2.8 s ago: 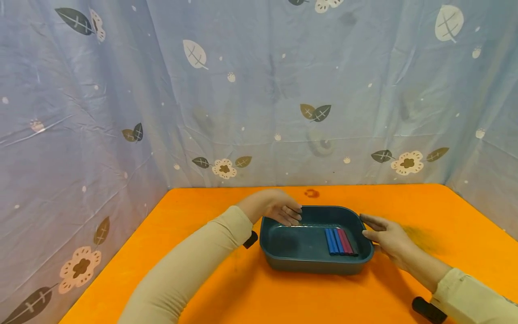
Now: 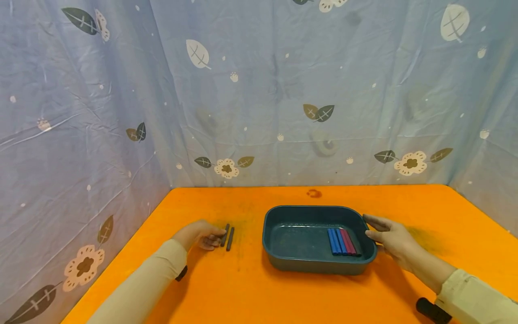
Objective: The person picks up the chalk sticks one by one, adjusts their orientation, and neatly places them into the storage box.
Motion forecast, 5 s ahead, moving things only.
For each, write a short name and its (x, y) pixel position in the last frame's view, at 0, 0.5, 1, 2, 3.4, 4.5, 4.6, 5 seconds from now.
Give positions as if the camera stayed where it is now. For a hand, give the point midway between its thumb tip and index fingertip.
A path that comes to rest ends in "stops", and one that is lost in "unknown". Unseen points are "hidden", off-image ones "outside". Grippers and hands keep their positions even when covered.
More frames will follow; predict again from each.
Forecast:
dark gray chalk stick: (225, 235) (225, 235) (223, 235) (241, 229) (272, 216) (304, 218) (306, 218) (317, 220)

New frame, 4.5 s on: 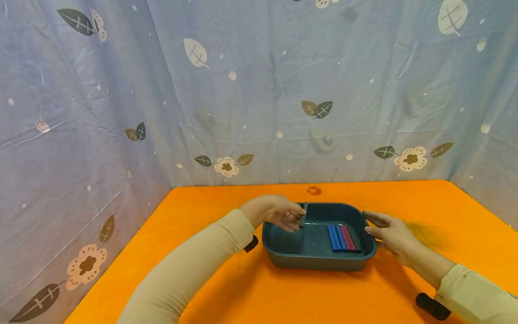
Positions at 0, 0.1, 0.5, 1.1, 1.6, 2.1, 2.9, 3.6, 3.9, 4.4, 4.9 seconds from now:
dark gray chalk stick: (303, 215) (305, 215) (316, 217) (324, 226) (326, 237) stops
left hand: (307, 218) (310, 217) (320, 221) (326, 229) (328, 236) (320, 216) (295, 211) (272, 220) (264, 222) (247, 225) (235, 224)

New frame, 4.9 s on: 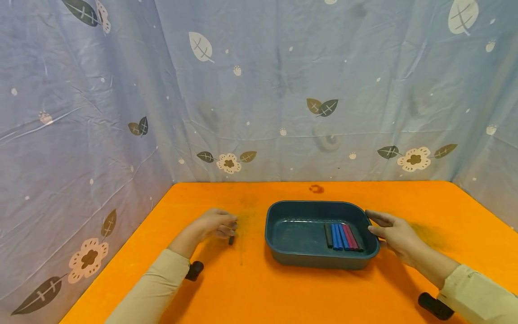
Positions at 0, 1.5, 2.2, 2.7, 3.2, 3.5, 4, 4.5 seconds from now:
dark gray chalk stick: (232, 236) (233, 233) (231, 233) (232, 228) (247, 222) (260, 219) (280, 214) (291, 214)
left hand: (237, 221) (234, 231) (234, 231) (235, 228) (246, 221) (260, 217) (279, 214) (291, 213)

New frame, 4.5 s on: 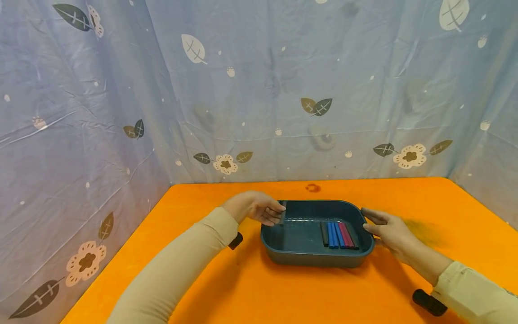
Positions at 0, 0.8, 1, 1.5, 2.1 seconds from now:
dark gray chalk stick: (282, 213) (307, 213) (309, 212) (314, 225) (321, 234)
left hand: (287, 213) (311, 213) (312, 214) (319, 227) (324, 231)

